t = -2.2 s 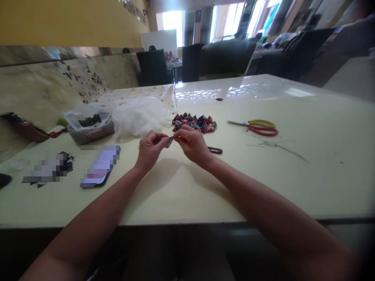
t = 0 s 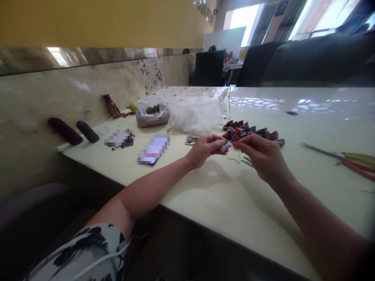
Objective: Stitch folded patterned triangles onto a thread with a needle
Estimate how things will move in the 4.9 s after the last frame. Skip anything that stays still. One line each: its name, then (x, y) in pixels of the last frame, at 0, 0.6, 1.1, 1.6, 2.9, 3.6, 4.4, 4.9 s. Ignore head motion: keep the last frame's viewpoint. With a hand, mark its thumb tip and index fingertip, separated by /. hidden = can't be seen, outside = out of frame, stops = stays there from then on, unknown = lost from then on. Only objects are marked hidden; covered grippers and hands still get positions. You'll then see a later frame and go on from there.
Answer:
small folded patterned fabric triangle: (226, 146) (225, 150) (223, 149) hidden (197, 127) (224, 146) (219, 141) (217, 140)
sewing needle with thread: (233, 143) hidden hidden hidden (297, 133) (231, 144) (223, 152) (218, 156)
left hand: (228, 141)/(224, 142) (233, 149)/(225, 152) (229, 147)/(224, 152) unknown
right hand: (236, 144)/(237, 148) (229, 145)/(227, 151) (228, 144)/(225, 150) (224, 152)/(221, 159) (294, 130)/(304, 131) (233, 143)/(233, 145) (222, 154)/(223, 158) (219, 160)/(224, 165)

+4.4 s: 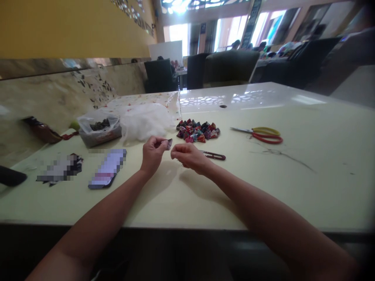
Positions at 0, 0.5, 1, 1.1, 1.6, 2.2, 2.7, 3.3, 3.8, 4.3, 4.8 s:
small folded patterned fabric triangle: (169, 144) (167, 143) (173, 147) stops
sewing needle with thread: (172, 153) (167, 158) (177, 143) (178, 144) (186, 135) (177, 144) stops
left hand: (168, 141)/(166, 142) (167, 140)/(164, 141) (174, 143)/(171, 145) (176, 145)/(173, 146) (174, 142)/(171, 144) (174, 144)/(172, 145) (173, 144)/(171, 145) (173, 144)/(171, 146) (176, 146)/(173, 148) (177, 147)/(175, 150) (175, 145)/(172, 148)
right hand: (171, 155)/(174, 158) (169, 161)/(175, 165) (177, 143)/(179, 145) (177, 145)/(179, 147) (186, 134)/(188, 137) (177, 144)/(178, 147) (179, 144)/(179, 148) (180, 145)/(179, 149) (181, 145)/(181, 151) (181, 147)/(179, 153) (179, 144)/(178, 150)

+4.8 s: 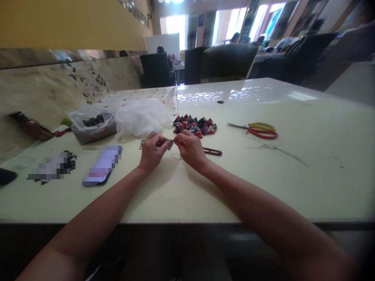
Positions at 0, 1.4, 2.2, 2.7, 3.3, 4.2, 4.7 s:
small folded patterned fabric triangle: (170, 144) (171, 145) (172, 148) (170, 147) (172, 145) (161, 139) (151, 135)
sewing needle with thread: (173, 140) (174, 141) (175, 143) (173, 143) (175, 141) (183, 124) (214, 112)
left hand: (172, 141)/(169, 144) (172, 141)/(170, 143) (172, 144)/(171, 144) (173, 144)/(170, 145) (174, 143)/(171, 145) (160, 137)/(159, 139) (150, 132)/(150, 134)
right hand: (176, 140)/(175, 146) (174, 141)/(172, 145) (175, 144)/(174, 145) (173, 143)/(175, 146) (175, 142)/(176, 145) (186, 122)/(190, 126) (212, 106)/(218, 111)

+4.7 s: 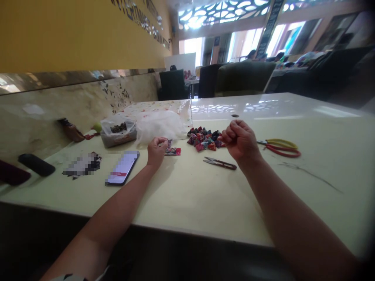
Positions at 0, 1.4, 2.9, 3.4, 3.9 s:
small folded patterned fabric triangle: (168, 144) (184, 152) (161, 141) (187, 154) (187, 151)
sewing needle with thread: (231, 127) (187, 153) (216, 165) (190, 150) (195, 141)
left hand: (167, 141)/(167, 143) (182, 148)/(180, 150) (161, 138)/(159, 140) (188, 150)/(185, 151) (185, 149)/(181, 151)
right hand: (228, 121)/(235, 126) (184, 154)/(189, 155) (223, 165)/(221, 176) (188, 151)/(191, 151) (196, 143)/(196, 146)

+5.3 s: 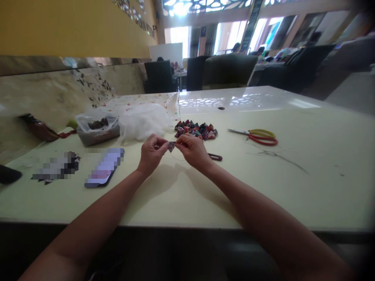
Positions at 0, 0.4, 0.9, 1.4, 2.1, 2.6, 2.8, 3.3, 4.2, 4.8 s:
small folded patterned fabric triangle: (171, 146) (171, 146) (173, 148) (172, 144) (174, 146) (175, 151) (176, 153) (174, 153) (175, 151) (168, 147)
sewing needle with thread: (175, 143) (175, 143) (175, 145) (175, 142) (175, 142) (176, 146) (176, 147) (175, 148) (174, 145) (189, 134)
left hand: (170, 143)/(167, 146) (171, 143)/(167, 146) (175, 146)/(170, 150) (174, 144)/(169, 145) (173, 145)/(170, 146) (174, 148)/(172, 149) stops
right hand: (177, 144)/(179, 148) (177, 144)/(180, 149) (177, 145)/(177, 151) (176, 143)/(172, 147) (177, 144)/(171, 147) (179, 148)/(175, 151) (179, 149)/(176, 153) (175, 149)/(175, 152) (175, 147)/(175, 150) (173, 144)/(173, 153)

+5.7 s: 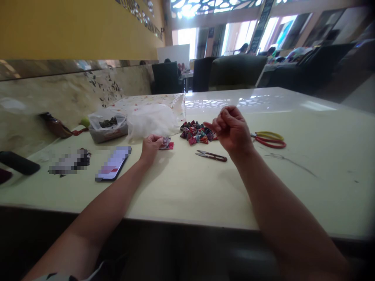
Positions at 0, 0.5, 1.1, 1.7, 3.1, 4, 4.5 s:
small folded patterned fabric triangle: (165, 142) (166, 140) (178, 145) (178, 145) (178, 143) (180, 149) (180, 149)
sewing needle with thread: (224, 113) (228, 110) (181, 142) (181, 142) (179, 142) (182, 145) (182, 145)
left hand: (166, 137)/(162, 139) (165, 136)/(162, 138) (177, 142)/(174, 144) (177, 142)/(173, 143) (179, 143)/(175, 144) (180, 148)/(177, 149) (180, 148)/(176, 149)
right hand: (220, 108)/(221, 113) (227, 111)/(230, 115) (180, 144)/(182, 147) (182, 144)/(182, 147) (179, 144)/(180, 147) (183, 144)/(181, 148) (183, 144)/(181, 148)

